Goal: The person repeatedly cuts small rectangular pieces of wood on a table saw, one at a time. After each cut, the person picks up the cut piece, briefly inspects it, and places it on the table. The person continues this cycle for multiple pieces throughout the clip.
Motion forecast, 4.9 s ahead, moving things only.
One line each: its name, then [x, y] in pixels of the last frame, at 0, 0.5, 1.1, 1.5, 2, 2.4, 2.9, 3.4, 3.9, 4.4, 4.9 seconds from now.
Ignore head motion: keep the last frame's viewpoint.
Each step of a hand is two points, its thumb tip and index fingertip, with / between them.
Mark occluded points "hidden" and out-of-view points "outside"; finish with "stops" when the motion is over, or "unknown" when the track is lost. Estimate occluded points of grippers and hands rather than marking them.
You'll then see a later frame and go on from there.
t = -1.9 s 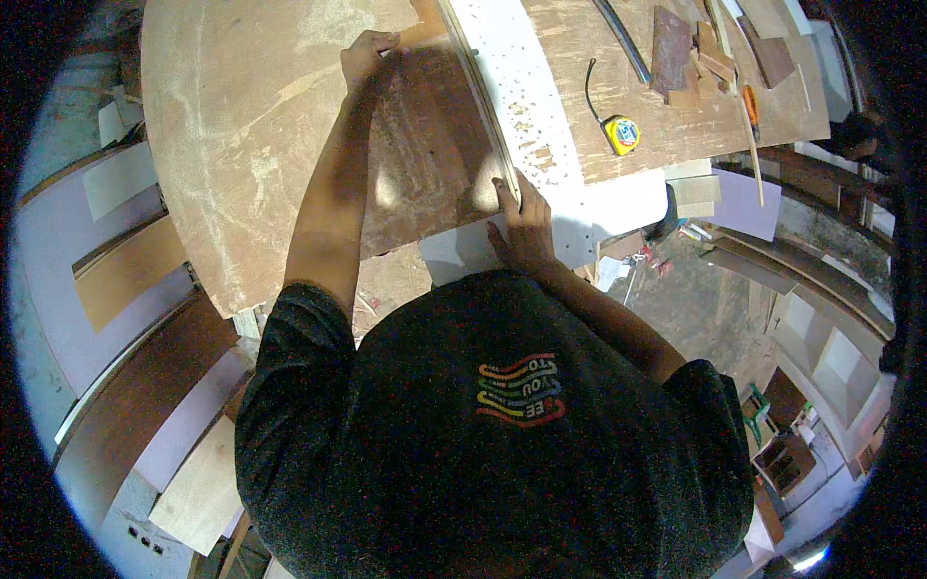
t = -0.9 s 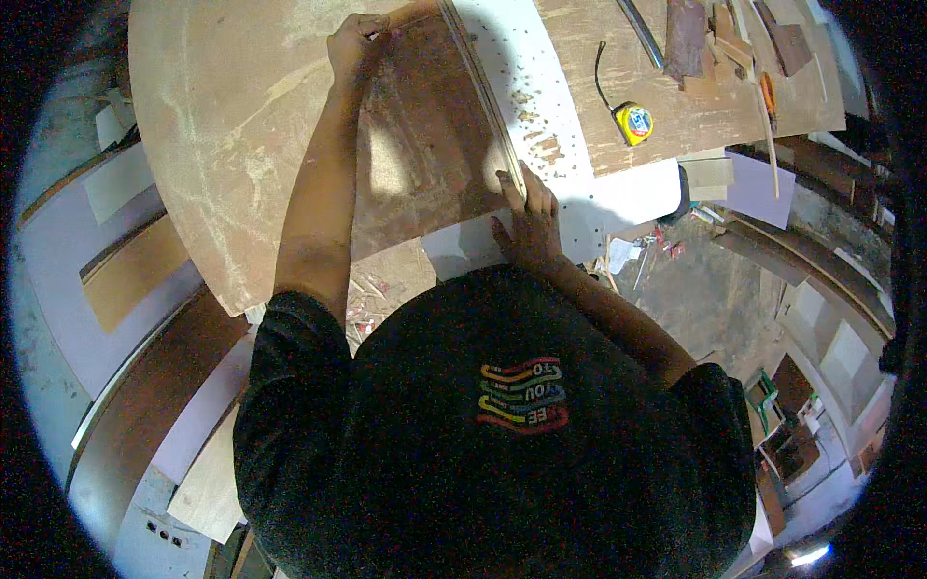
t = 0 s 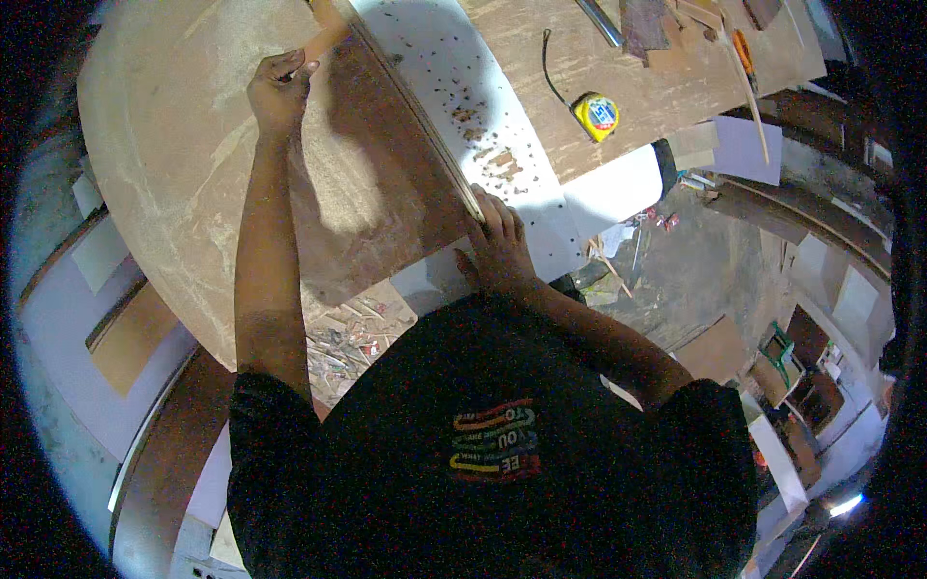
L-shaped plywood piece: [329, 32] [324, 32] [323, 30] [323, 27] [320, 25] [318, 25] [315, 23] [313, 22] [333, 50] [369, 128] [366, 322]
left hand: [316, 59]/[301, 54] [314, 60]/[301, 53] [310, 58]/[298, 50] [308, 57]/[298, 48] [306, 57]/[296, 49] [303, 55]/[293, 47] [302, 52]/[291, 44] [299, 54]/[290, 48] [319, 80]/[312, 74] [342, 166]/[333, 155] [324, 358]/[308, 360]
right hand: [460, 252]/[465, 204] [461, 256]/[466, 208] [460, 260]/[463, 214] [459, 261]/[463, 215] [461, 261]/[462, 216] [461, 261]/[462, 216] [460, 263]/[462, 220] [459, 264]/[459, 219] [459, 258]/[461, 213] [462, 248]/[470, 200] [359, 352]/[347, 268]

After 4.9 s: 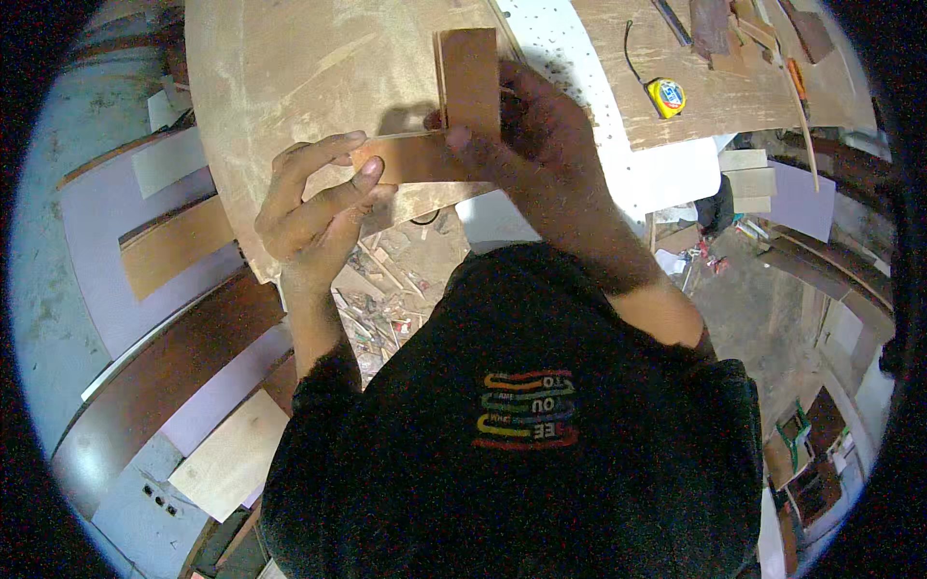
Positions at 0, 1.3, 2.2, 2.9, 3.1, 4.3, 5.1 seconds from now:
L-shaped plywood piece: [456, 138] [491, 156] hidden [516, 160] [516, 157] [458, 0] outside
left hand: [391, 190]/[382, 166] [389, 159]/[387, 142] [490, 151]/[476, 119] [493, 150]/[493, 130] [491, 149]/[490, 139] [443, 14]/[436, 15] [452, 5]/[442, 6]
right hand: [448, 139]/[456, 84] [530, 145]/[552, 109] [500, 190]/[493, 178] [525, 190]/[532, 157] [530, 193]/[543, 158] [522, 196]/[528, 164] [536, 193]/[531, 160]

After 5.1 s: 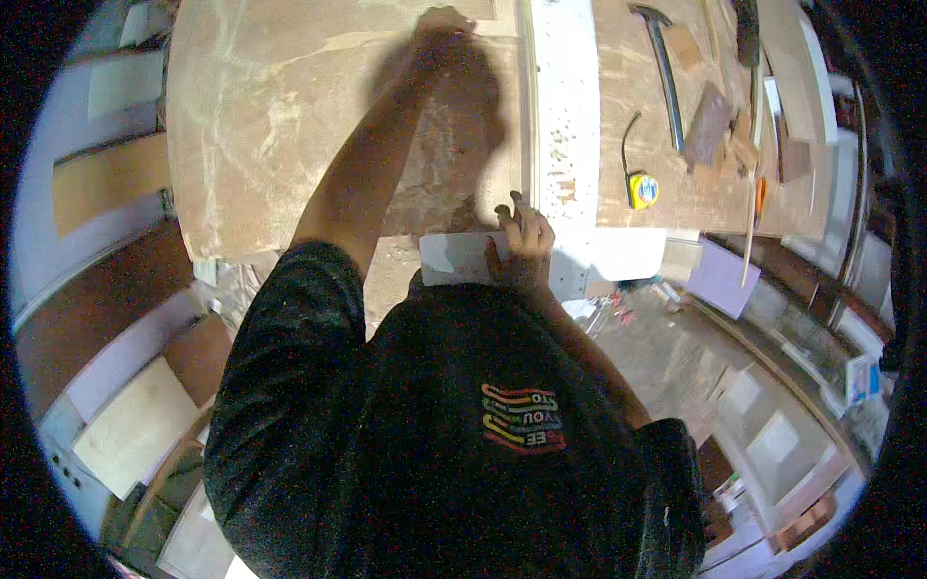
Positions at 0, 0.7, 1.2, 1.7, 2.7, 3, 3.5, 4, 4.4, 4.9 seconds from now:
L-shaped plywood piece: [495, 23] [462, 19] outside outside outside [469, 17] [475, 30] [483, 106] [466, 256] [602, 328]
left hand: [477, 25]/[466, 21] [484, 30]/[481, 24] [484, 21]/[481, 16] [487, 11]/[482, 7] [484, 2]/outside [482, 21]/[473, 19] [480, 24]/[471, 23] [477, 90]/[473, 87] [470, 232]/[477, 226] [467, 262]/[476, 248]
right hand: [497, 240]/[503, 210] [500, 244]/[505, 213] [498, 242]/[505, 212] [499, 244]/[505, 211] [501, 243]/[504, 213] [500, 242]/[508, 212] [496, 239]/[508, 211] [493, 237]/[505, 209] [491, 245]/[498, 209] [589, 263]/[603, 255]

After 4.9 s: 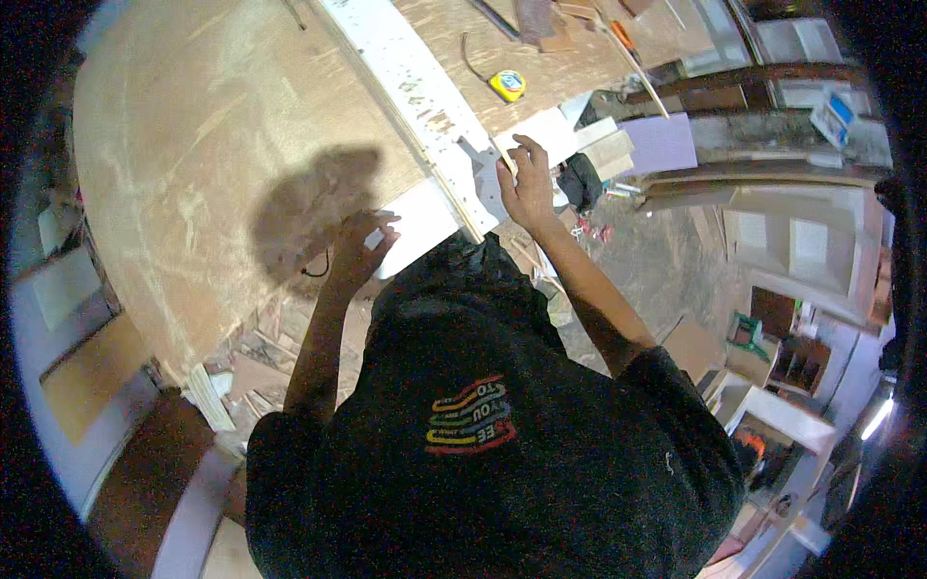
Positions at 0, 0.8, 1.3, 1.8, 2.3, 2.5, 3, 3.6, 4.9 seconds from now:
L-shaped plywood piece: [505, 156] [583, 69] [568, 87] stops
square plywood piece with saw cuts: outside outside outside outside outside outside outside [477, 29] [445, 52]
left hand: [399, 236]/[399, 220] [530, 447]/[533, 316] [648, 497]/[682, 426] [658, 416]/[688, 337] [681, 371]/[692, 280] [680, 381]/[681, 278] [637, 442]/[639, 370] [556, 558]/[529, 569] [546, 536]/[498, 556]
right hand: [501, 166]/[509, 153] [546, 69]/[568, 52] [537, 55]/[535, 33] [529, 72]/[520, 49] outside outside outside [500, 36]/[470, 10] [478, 61]/[458, 41]

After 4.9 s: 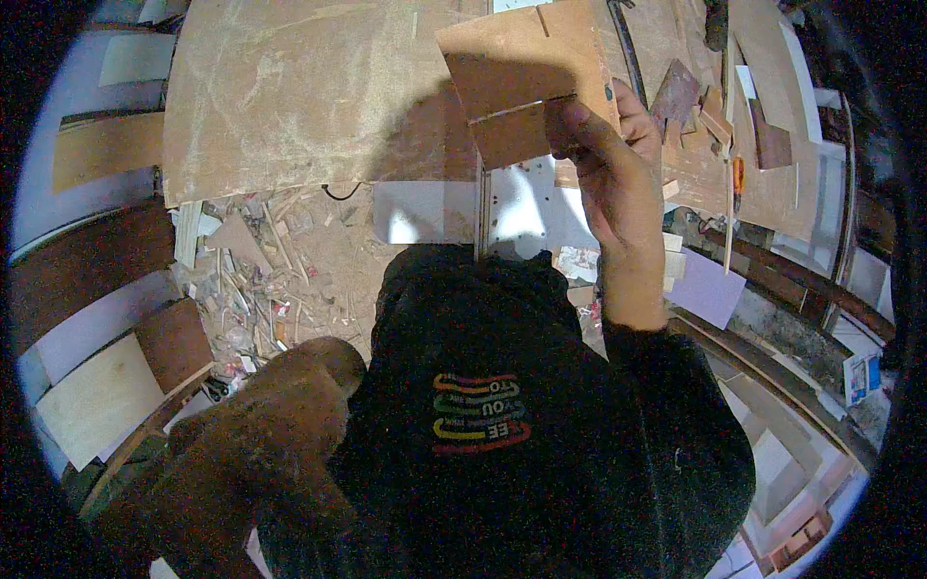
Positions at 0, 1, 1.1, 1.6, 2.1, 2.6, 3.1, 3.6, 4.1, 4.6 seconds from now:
square plywood piece with saw cuts: [527, 80] [455, 90] [433, 92] [442, 112] [424, 153] [439, 130] [414, 95] [406, 112] [438, 132] [449, 99]
left hand: [320, 545]/[256, 528] [421, 124]/[420, 108] [401, 112]/[401, 101] [402, 130]/[397, 113] [405, 201]/[413, 197] [365, 153]/[343, 102] [399, 136]/[396, 116] [424, 145]/[431, 136] [422, 166]/[411, 146] [441, 132]/[435, 109]
right hand: [571, 110]/[569, 79] [473, 147]/[467, 121] [468, 154]/[463, 135] [481, 143]/[494, 110] [494, 169]/[500, 124] [498, 160]/[514, 115] [506, 136]/[513, 110] [492, 169]/[500, 152] [509, 180]/[516, 167] [459, 192]/[488, 158]

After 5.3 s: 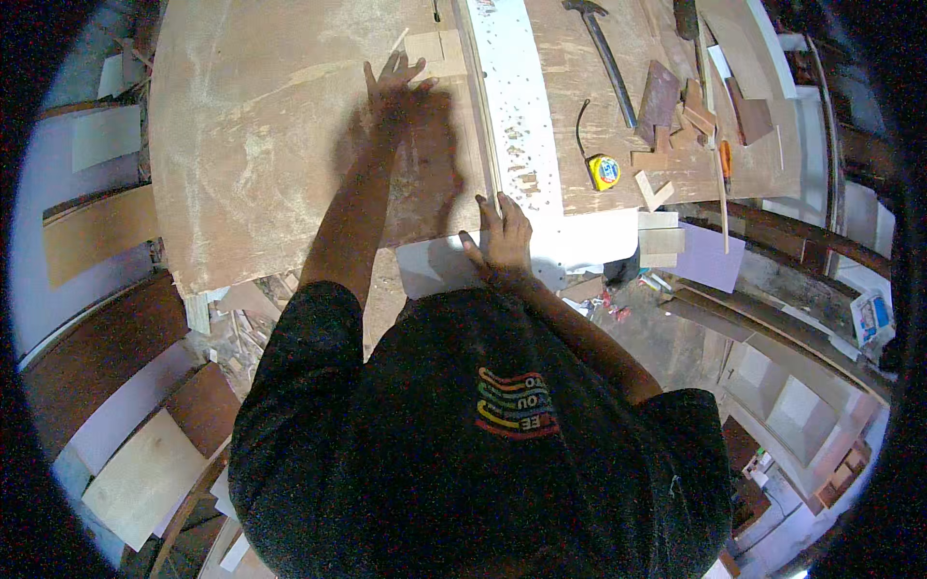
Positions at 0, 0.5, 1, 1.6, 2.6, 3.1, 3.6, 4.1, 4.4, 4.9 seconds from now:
square plywood piece with saw cuts: [435, 54] [435, 37] [437, 30] [432, 11] [436, 8] [437, 9] [439, 9] [440, 22] [442, 38] [445, 68]
left hand: [432, 82]/[420, 61] [436, 62]/[421, 43] [439, 57]/[425, 36] [440, 46]/[428, 28] [439, 36]/[428, 19] [438, 33]/[427, 16] [437, 32]/[427, 15] [437, 47]/[427, 30] [437, 63]/[430, 45] [445, 95]/[431, 73]
right hand: [464, 239]/[485, 198] [463, 240]/[488, 200] [466, 242]/[494, 203] [478, 244]/[501, 201] [483, 242]/[503, 202] [484, 242]/[503, 203] [485, 246]/[505, 205] [475, 243]/[498, 199] stops

